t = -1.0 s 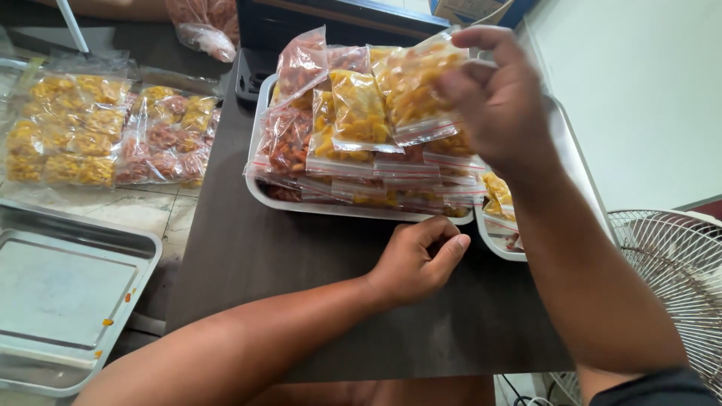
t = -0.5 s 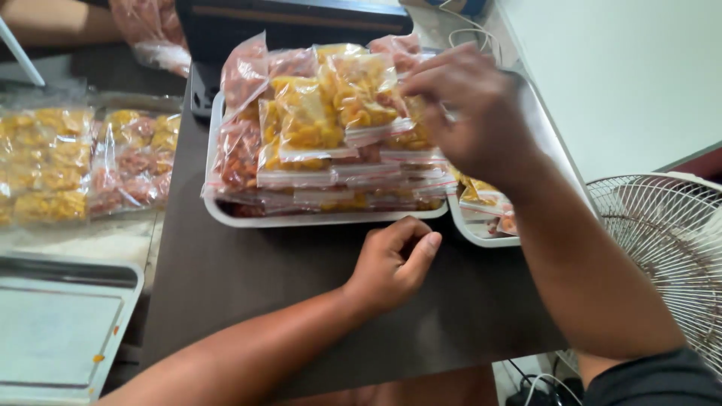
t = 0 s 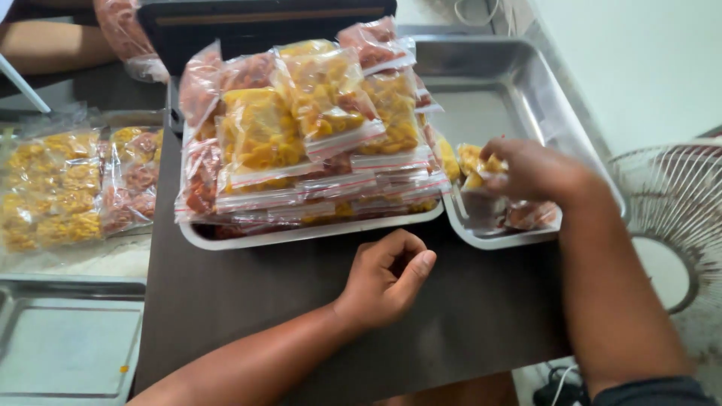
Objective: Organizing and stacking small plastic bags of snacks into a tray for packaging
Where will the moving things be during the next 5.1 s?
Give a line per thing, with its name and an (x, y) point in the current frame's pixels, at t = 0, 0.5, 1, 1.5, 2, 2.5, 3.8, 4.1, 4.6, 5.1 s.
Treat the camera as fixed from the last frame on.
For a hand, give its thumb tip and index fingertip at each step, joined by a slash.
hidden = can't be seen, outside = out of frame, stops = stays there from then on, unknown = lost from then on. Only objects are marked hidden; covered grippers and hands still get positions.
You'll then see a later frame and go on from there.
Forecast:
zip bag of yellow snacks: (483, 171) (478, 246) (420, 256) (450, 225) (416, 234) (429, 242) (239, 68) (251, 73) stops
zip bag of red-orange snacks: (530, 214) (530, 214) (530, 214) (530, 214) (530, 214) (530, 214) hidden hidden (509, 216) (463, 268)
left hand: (429, 256)/(420, 266) (446, 285)/(431, 224) (421, 268)/(432, 256) (409, 234)/(427, 274) (420, 256)/(421, 246) (411, 244)/(417, 261) (440, 266)/(448, 262) (433, 266)/(445, 261) (425, 254)/(444, 266) (466, 308)/(444, 238)
right hand: (483, 188)/(485, 164) (490, 226)/(489, 233) (439, 244)/(435, 221) (469, 232)/(456, 211) (460, 224)/(457, 174) (453, 259)/(464, 204) (243, 40)/(234, 23) (269, 8)/(270, 7) (504, 230)/(490, 168) (426, 254)/(463, 227)

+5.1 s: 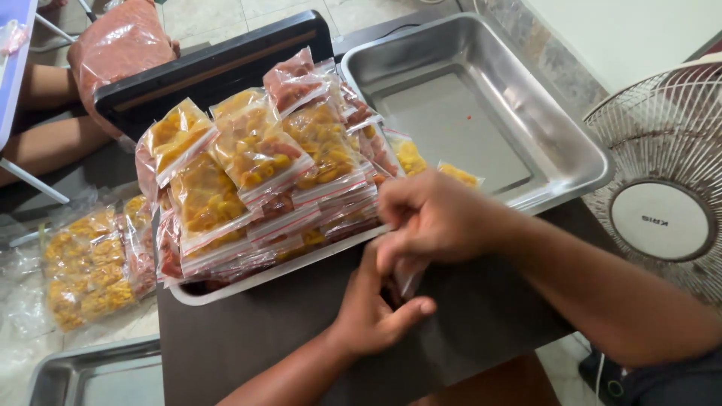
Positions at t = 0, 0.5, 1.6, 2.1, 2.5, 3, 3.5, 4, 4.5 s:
zip bag of red-orange snacks: (406, 271) (375, 257) (358, 269) (368, 252) (375, 252) (346, 254) (348, 251) (334, 248) (371, 172)
left hand: (427, 306)/(403, 240) (391, 278)/(378, 253) (374, 275)/(367, 264) (371, 273)/(365, 266) (385, 276)/(376, 265) (364, 270)/(353, 269) (354, 262)/(351, 267) (352, 259)/(338, 235) (378, 268)/(383, 251)
right hand: (378, 262)/(409, 228) (378, 270)/(383, 251) (408, 290)/(402, 273) (400, 244)/(387, 218) (389, 238)/(391, 211) (377, 253)/(369, 224) (384, 240)/(400, 215) (365, 265)/(356, 250) (412, 184)/(409, 146)

